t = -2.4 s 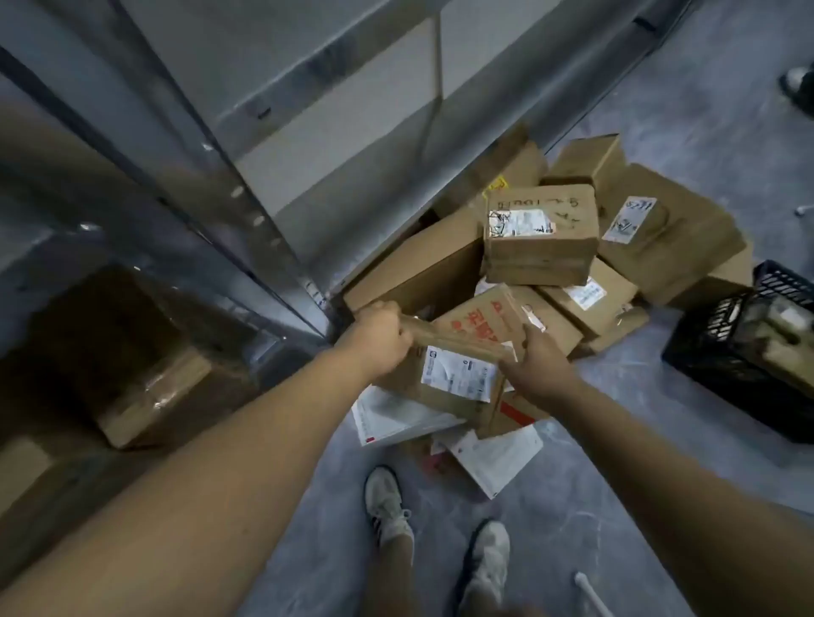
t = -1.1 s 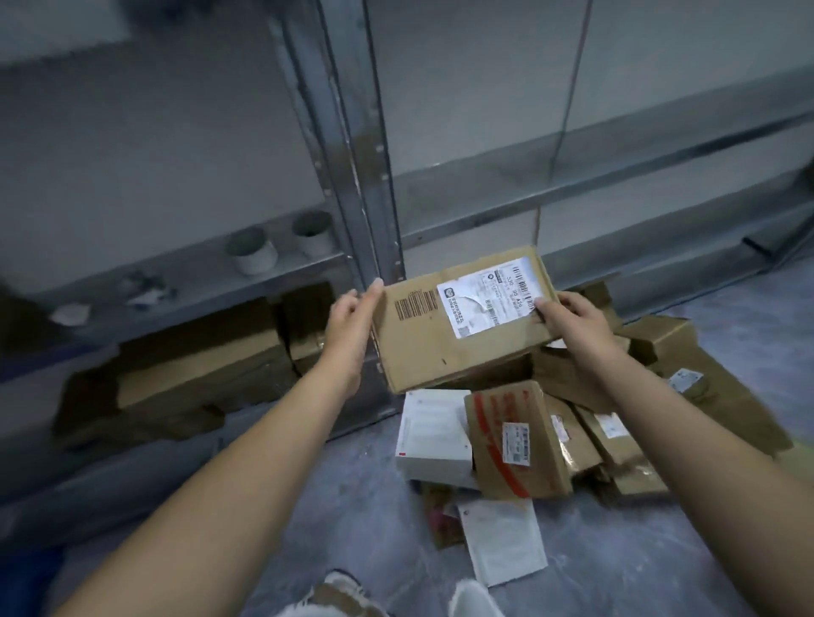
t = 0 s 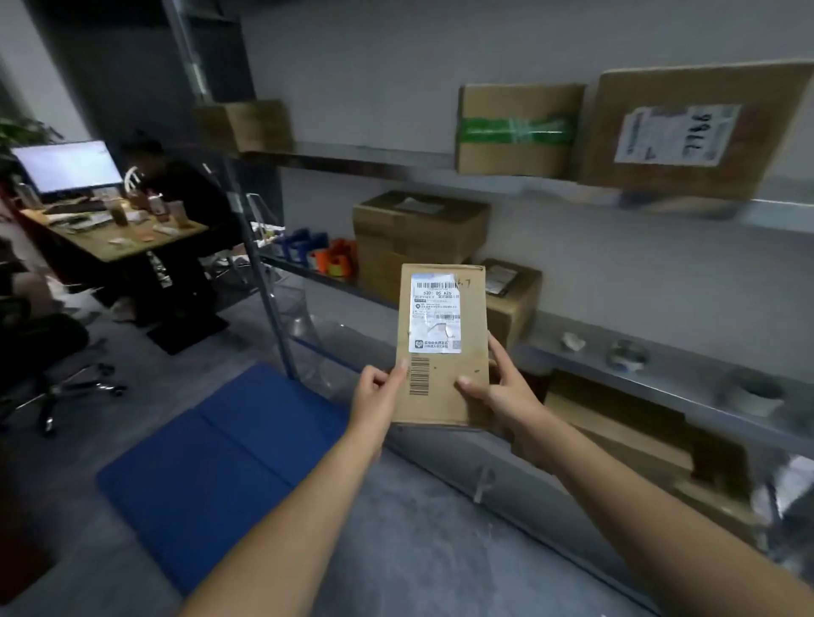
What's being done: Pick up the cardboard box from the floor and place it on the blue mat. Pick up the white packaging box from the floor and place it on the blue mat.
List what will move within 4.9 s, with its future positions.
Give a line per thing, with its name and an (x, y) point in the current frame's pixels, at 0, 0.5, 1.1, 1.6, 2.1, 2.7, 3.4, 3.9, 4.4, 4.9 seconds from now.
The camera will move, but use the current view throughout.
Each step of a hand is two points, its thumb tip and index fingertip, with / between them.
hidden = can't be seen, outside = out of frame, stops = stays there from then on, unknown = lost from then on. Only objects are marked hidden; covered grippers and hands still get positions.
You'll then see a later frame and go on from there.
narrow cardboard box with shipping label: (441, 345) (268, 336) (132, 321) (25, 330) (42, 328) (94, 390) (130, 453) (117, 430) (117, 430) hidden
left hand: (406, 362)/(393, 387) (254, 360)/(253, 351) (119, 351)/(115, 343) (12, 357)/(5, 354) (25, 353)/(25, 348) (81, 406)/(81, 405) (126, 466)/(126, 461) (103, 372)/(102, 372) (113, 214)/(114, 205) (154, 210)/(169, 192)
right hand: (452, 378)/(479, 327) (288, 365)/(300, 321) (162, 341)/(174, 314) (64, 347)/(65, 335) (74, 342)/(80, 334) (116, 395)/(121, 386) (153, 455)/(153, 446) (128, 361)/(131, 358) (139, 226)/(150, 212) (183, 216)/(200, 195)

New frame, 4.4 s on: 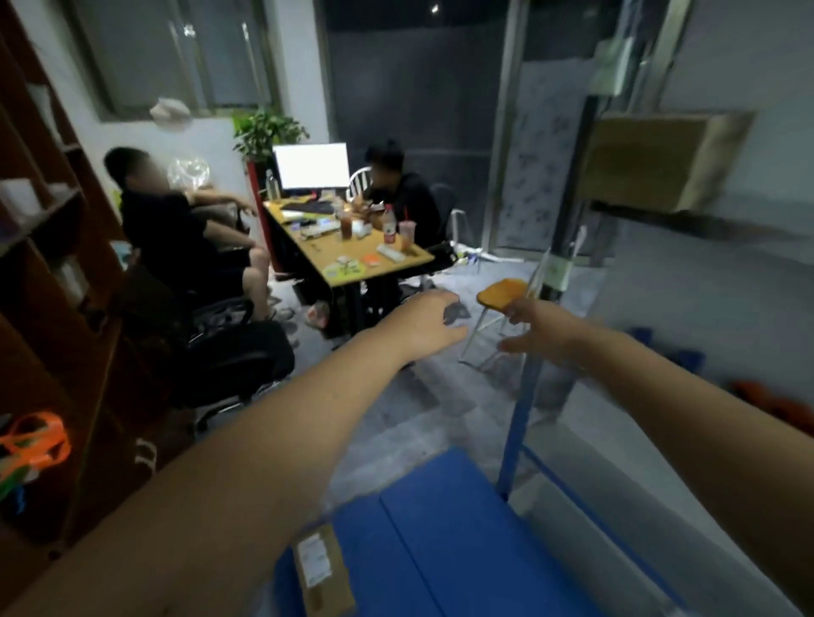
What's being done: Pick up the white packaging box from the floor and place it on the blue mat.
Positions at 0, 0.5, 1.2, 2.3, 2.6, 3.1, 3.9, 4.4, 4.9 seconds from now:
left hand: (469, 329)/(459, 299) (665, 411)/(671, 344) unknown
right hand: (495, 349)/(502, 313) (761, 458)/(787, 384) unknown

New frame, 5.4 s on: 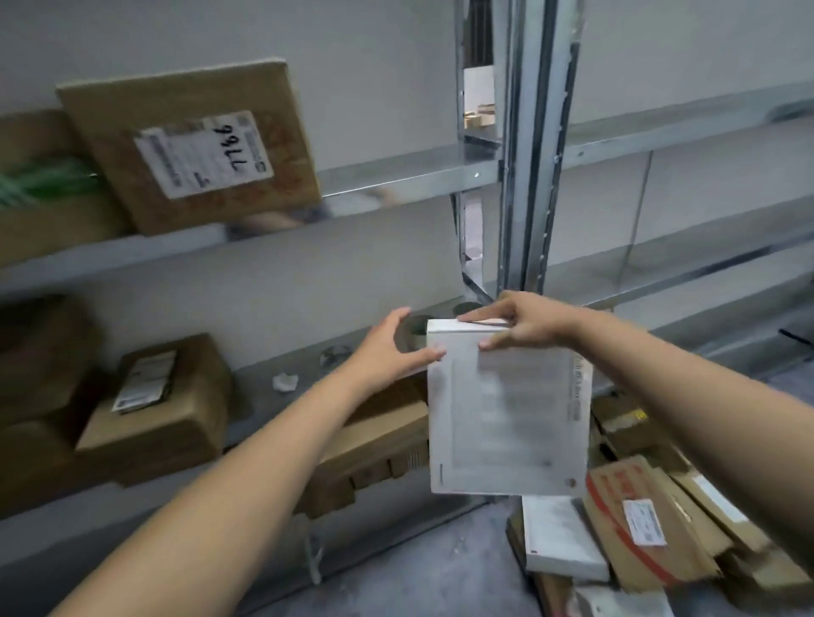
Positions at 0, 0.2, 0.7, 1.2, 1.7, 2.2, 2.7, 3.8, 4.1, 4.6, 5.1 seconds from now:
white Huawei packaging box: (509, 410) (445, 424) (284, 423) (159, 455) outside outside outside outside outside outside outside
left hand: (444, 349)/(412, 310) (401, 378)/(382, 344) (196, 458)/(211, 462) (25, 543)/(73, 512) outside outside unknown
right hand: (475, 346)/(457, 319) (395, 374)/(365, 344) (388, 359)/(412, 353) (246, 419)/(256, 395) (31, 427)/(52, 407) outside outside outside outside outside outside

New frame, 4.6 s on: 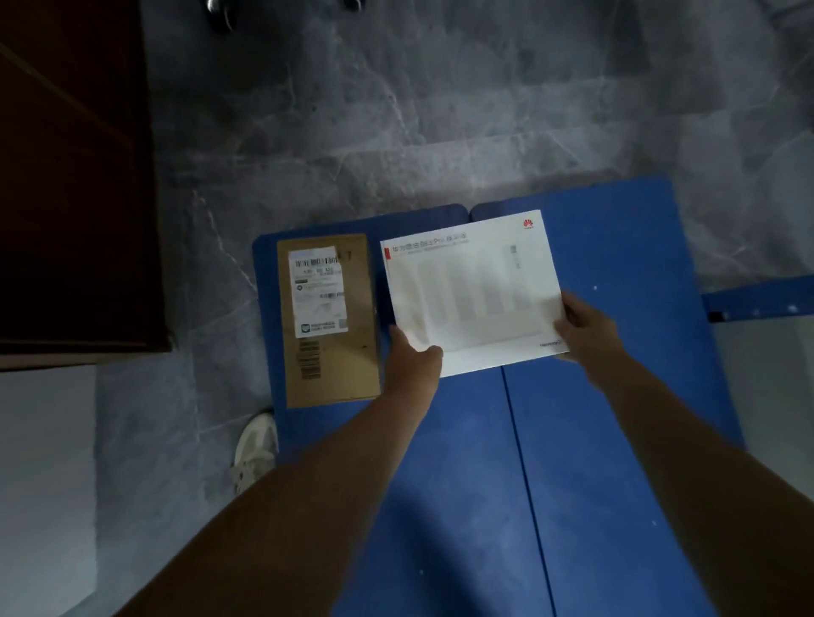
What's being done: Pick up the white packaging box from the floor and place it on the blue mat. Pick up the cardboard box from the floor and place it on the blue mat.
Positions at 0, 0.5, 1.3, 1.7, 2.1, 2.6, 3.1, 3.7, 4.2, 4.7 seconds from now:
white Huawei packaging box: (474, 294) (471, 324) stops
left hand: (429, 351)/(393, 322) (485, 367)/(462, 321) unknown
right hand: (562, 327)/(550, 292) (561, 351)/(567, 315) unknown

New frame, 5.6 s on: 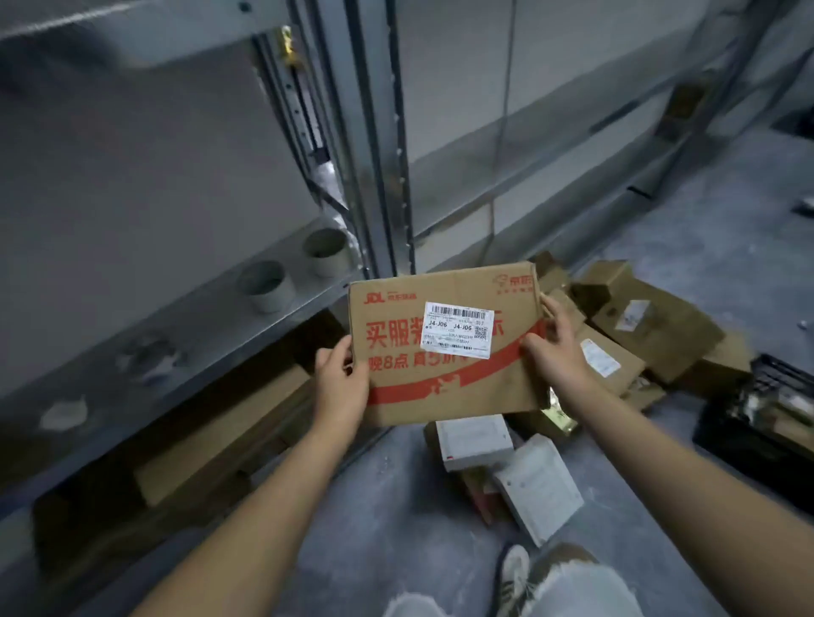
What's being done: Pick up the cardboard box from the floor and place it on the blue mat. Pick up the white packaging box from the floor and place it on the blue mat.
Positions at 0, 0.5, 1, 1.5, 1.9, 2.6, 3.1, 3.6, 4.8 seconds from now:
flat cardboard box with red print: (448, 343) (241, 459) outside hidden hidden hidden outside outside outside
left hand: (363, 349)/(355, 332) (114, 553)/(94, 531) outside unknown
right hand: (518, 333)/(537, 290) (321, 361)/(327, 323) outside unknown

